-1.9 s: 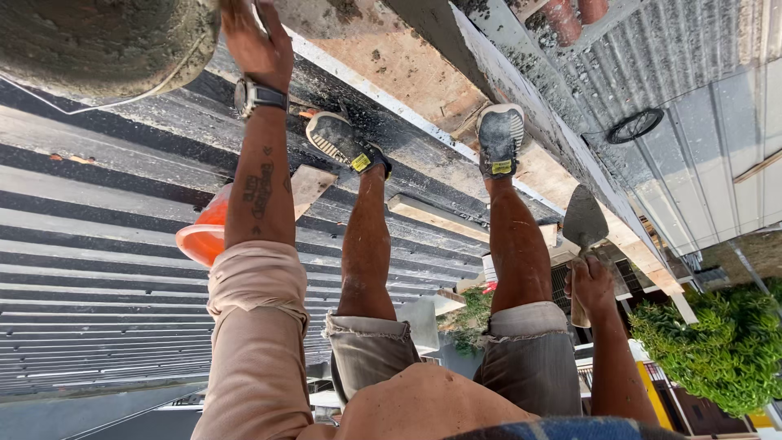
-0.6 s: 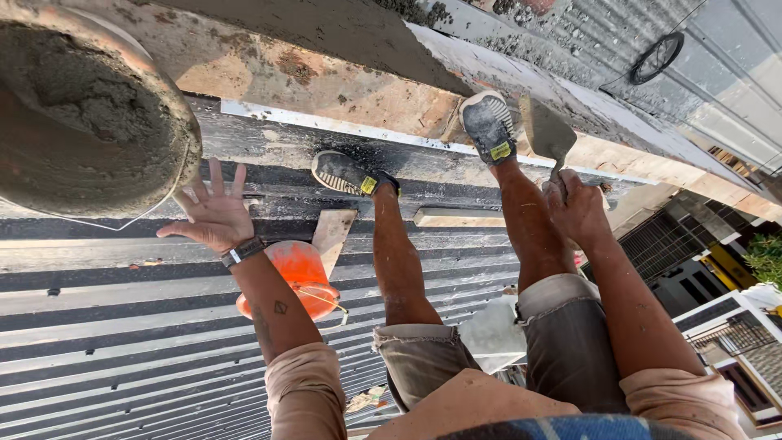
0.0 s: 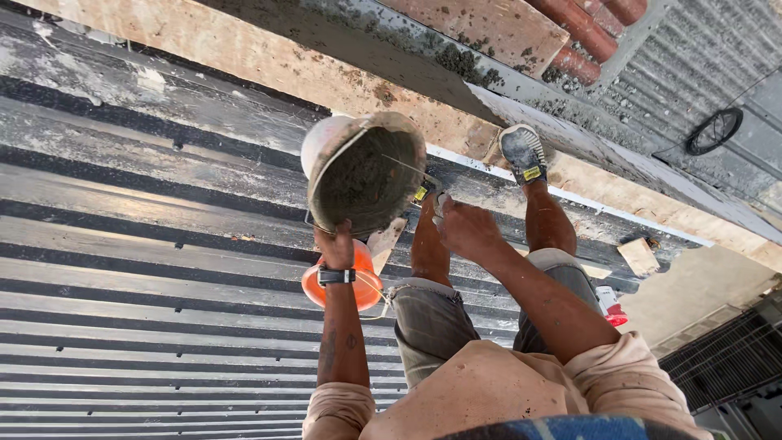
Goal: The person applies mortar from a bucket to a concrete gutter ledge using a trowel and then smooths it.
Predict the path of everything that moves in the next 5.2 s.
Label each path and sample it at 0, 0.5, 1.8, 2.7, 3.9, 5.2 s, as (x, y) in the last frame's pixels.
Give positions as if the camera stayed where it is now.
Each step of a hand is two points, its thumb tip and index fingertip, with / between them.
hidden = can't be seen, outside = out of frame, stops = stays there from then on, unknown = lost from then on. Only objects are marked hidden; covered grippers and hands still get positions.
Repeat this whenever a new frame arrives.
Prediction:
pale mortar bucket with wire handle: (363, 171) (387, 198) (280, 236) (262, 154) (252, 173) (239, 170)
steel trowel with wooden handle: (422, 178) (402, 230) (322, 217) (265, 111) (283, 138) (295, 98)
left hand: (345, 219)/(336, 202) (360, 251)/(348, 214) (284, 286)/(248, 270) (275, 220)/(241, 202) (264, 215)/(231, 199) (262, 213)/(226, 194)
right hand: (439, 230)/(449, 213) (399, 266)/(400, 237) (336, 243)/(333, 222) (300, 122)/(283, 99) (327, 131)/(308, 121) (354, 116)/(341, 93)

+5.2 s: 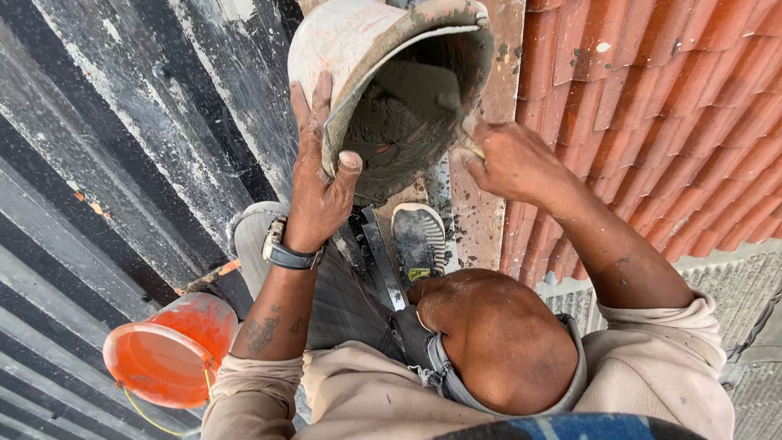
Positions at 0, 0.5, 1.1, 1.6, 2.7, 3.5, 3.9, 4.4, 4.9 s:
pale mortar bucket with wire handle: (391, 92) (393, 86) (215, 146) (225, 146) (210, 134) (217, 95) (252, 103) (251, 69) (264, 30)
steel trowel with wooden handle: (430, 100) (396, 152) (527, 114) (442, 84) (399, 117) (364, 73) (284, 118) (293, 130) (493, 126)
left hand: (358, 154)/(329, 86) (328, 138)/(301, 85) (198, 212)/(186, 180) (198, 195)/(181, 179) (184, 182)/(165, 170) (191, 146)/(167, 127) (227, 170)/(194, 140) (227, 140)/(177, 123) (178, 88)/(191, 50)
right hand: (463, 171)/(462, 144) (414, 192)/(421, 198) (516, 138)/(505, 130) (427, 126)/(428, 117) (416, 127)/(411, 128) (408, 140)/(403, 115) (317, 154)/(330, 153) (326, 165)/(336, 166) (487, 123)/(492, 120)

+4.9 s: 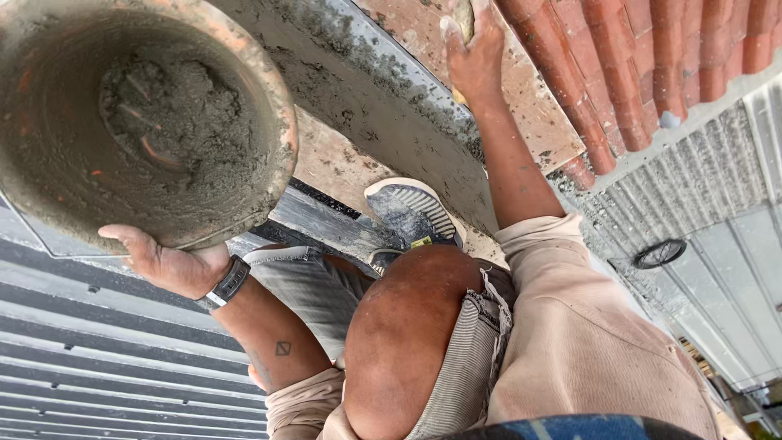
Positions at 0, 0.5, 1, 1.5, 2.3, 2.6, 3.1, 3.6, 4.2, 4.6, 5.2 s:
pale mortar bucket with wire handle: (141, 122) (150, 150) (149, 122) (175, 166) (236, 174) (247, 124) (188, 116) (157, 95) (172, 88) (162, 139) (169, 107)
steel trowel with wooden handle: (462, 24) (398, 95) (394, 108) (396, 138) (300, 74) (293, 180) (478, 58) (421, 118) (411, 157) (398, 130) (399, 146)
left hand: (101, 237)/(101, 185) (108, 232)/(102, 194) (92, 231)/(107, 188) (115, 232)/(108, 199) (249, 203)/(177, 180) (198, 197)/(147, 160) (117, 223)/(93, 198) (92, 215)/(71, 178) (87, 198)/(47, 182) (92, 225)/(71, 195) (96, 200)/(73, 185)
right hand: (452, 26)/(458, 16) (412, 113)/(417, 104) (417, 119)/(424, 102) (417, 149)/(413, 145) (382, 94)/(367, 66) (349, 212)/(330, 174) (463, 109)/(470, 84) (437, 117)/(431, 110) (426, 167)/(427, 170) (412, 122)/(415, 138) (415, 151)/(417, 161)

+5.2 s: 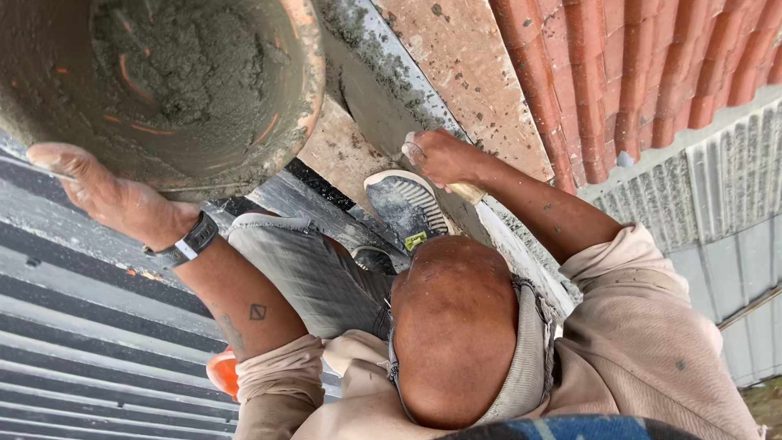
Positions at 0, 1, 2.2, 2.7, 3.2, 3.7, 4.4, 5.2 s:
pale mortar bucket with wire handle: (159, 83) (145, 89) (112, 47) (133, 42) (173, 88) (143, 60) (176, 106) (188, 95)
steel trowel with wooden handle: (393, 147) (399, 113) (366, 87) (395, 132) (385, 93) (353, 55) (458, 54) (418, 131)
left hand: (66, 170)/(39, 154) (66, 193)/(35, 163) (18, 178)/(29, 126) (44, 159)/(48, 116) (90, 162)/(58, 141) (67, 167)/(55, 130) (74, 160)/(57, 134) (103, 157)/(103, 138)
right hand: (409, 152)/(410, 163) (431, 137)/(436, 116) (388, 84)/(391, 91) (417, 145)/(421, 136) (397, 99)/(394, 108) (387, 100)/(394, 87) (450, 104)/(450, 99) (428, 139)/(430, 147)

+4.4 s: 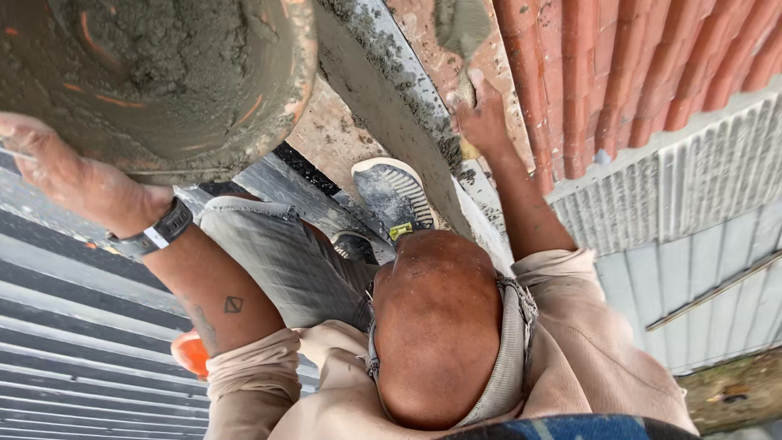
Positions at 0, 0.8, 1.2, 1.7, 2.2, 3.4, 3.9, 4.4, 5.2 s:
pale mortar bucket with wire handle: (153, 67) (168, 56) (193, 85) (152, 56) (287, 97) (193, 10) outside (179, 11) (176, 7)
steel trowel with wooden handle: (463, 51) (412, 125) (409, 87) (466, 74) (331, 94) outside (416, 20) (419, 60) outside
left hand: (25, 115)/(7, 81) (62, 115)/(64, 92) (82, 134)/(46, 102) (67, 159)/(25, 128) (314, 157)/(283, 106) (82, 114)/(80, 47) (75, 100)/(67, 29) (83, 125)/(91, 56) (81, 113)/(81, 59)
right hand: (449, 103)/(449, 97) (421, 135)/(422, 143) (402, 71)/(393, 89) (491, 101)/(488, 117) (386, 124)/(379, 80) (448, 21)/(457, 18) (441, 20)/(428, 34) (446, 89)/(435, 93) (411, 39)/(417, 24)

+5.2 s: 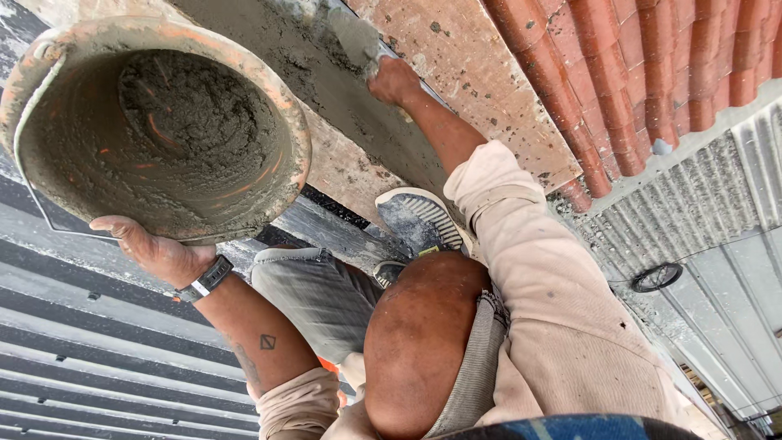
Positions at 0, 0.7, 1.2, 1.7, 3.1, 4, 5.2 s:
pale mortar bucket with wire handle: (156, 128) (182, 139) (187, 154) (170, 121) (212, 176) (173, 136) (161, 136)
steel trowel with wooden handle: (358, 46) (374, 50) (478, 45) (402, 106) (409, 142) (364, 42) (395, 144)
left hand: (96, 228)/(97, 183) (129, 206)/(127, 168) (129, 238)/(116, 203) (123, 220)/(119, 171) (131, 238)/(121, 198) (151, 208)/(151, 168) (135, 214)/(140, 166)
right hand: (375, 83)/(381, 68) (398, 74)/(399, 53) (455, 103)/(472, 88) (418, 97)/(421, 121) (434, 168)/(431, 148) (387, 98)/(392, 74) (414, 150)/(418, 141)

